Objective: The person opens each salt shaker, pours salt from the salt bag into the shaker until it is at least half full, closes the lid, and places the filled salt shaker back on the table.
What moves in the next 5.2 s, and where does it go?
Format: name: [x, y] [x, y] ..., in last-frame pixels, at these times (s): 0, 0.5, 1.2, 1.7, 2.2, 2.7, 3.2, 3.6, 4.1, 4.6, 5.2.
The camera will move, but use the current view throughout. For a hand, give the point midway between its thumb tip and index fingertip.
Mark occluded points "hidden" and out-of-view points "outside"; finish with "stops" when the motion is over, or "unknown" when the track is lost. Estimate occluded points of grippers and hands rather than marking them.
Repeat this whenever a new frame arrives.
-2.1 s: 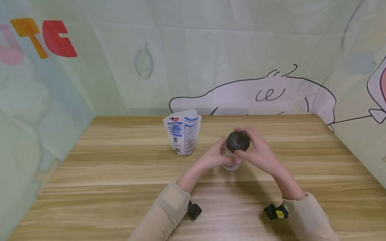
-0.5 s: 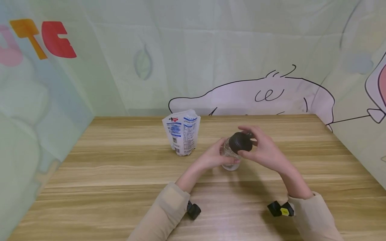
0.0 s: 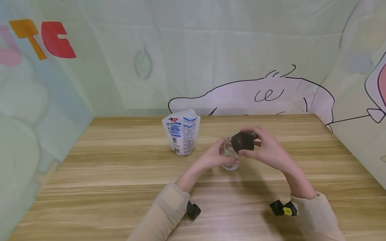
black lid with white spoon: [242, 142] [244, 142] [247, 143] [249, 144] [252, 144] [256, 145] [258, 146] [258, 147] [258, 148] stops
right hand: [233, 141] [235, 141] [237, 141] [239, 142] [242, 142] [245, 143] [247, 145] [247, 146] [247, 147] [248, 148] [245, 151]

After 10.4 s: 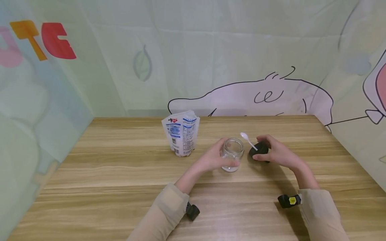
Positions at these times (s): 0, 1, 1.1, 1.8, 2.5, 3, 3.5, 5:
left hand: [227, 149] [227, 147] [227, 146] [226, 142] [225, 138] [224, 133] [222, 130] [193, 110]
right hand: [246, 147] [248, 144] [248, 143] [248, 140] [245, 136] [244, 134] [243, 131] [235, 125]

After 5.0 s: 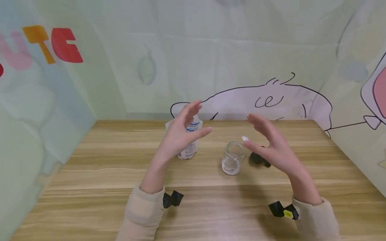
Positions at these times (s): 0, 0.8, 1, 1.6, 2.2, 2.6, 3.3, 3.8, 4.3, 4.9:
left hand: [198, 115] [183, 110] [180, 109] [171, 109] [170, 114] [170, 116] [170, 119] [171, 120] [171, 125] [170, 128]
right hand: [239, 129] [220, 134] [214, 134] [202, 134] [194, 137] [190, 136] [187, 138] [184, 140] stops

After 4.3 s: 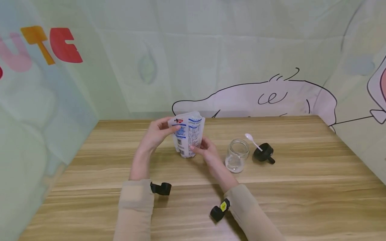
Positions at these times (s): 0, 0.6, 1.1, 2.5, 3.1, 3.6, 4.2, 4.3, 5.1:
white and blue salt bag: [187, 135] [187, 135] [187, 135] [186, 135] [187, 134] [189, 132] [192, 132] [193, 131] [200, 129]
left hand: [173, 124] [172, 127] [172, 128] [171, 125] [173, 122] [177, 119] [183, 120] [185, 118] [194, 117]
right hand: [186, 140] [185, 141] [185, 141] [182, 142] [181, 140] [177, 142] [177, 142] [177, 141] [180, 139]

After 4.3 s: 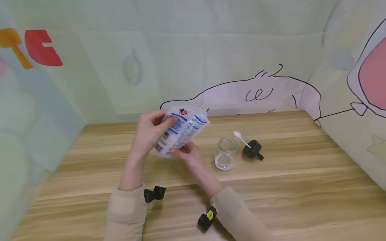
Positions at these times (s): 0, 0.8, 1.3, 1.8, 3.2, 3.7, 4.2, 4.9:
white and blue salt bag: [179, 131] [185, 129] [186, 130] [188, 132] [197, 136] [198, 137] [199, 135] [201, 135]
left hand: [171, 118] [180, 117] [181, 117] [185, 119] [197, 124] [198, 125] [199, 123] [201, 123]
right hand: [165, 143] [167, 140] [168, 141] [167, 141] [177, 142] [174, 140] [179, 139] [181, 136]

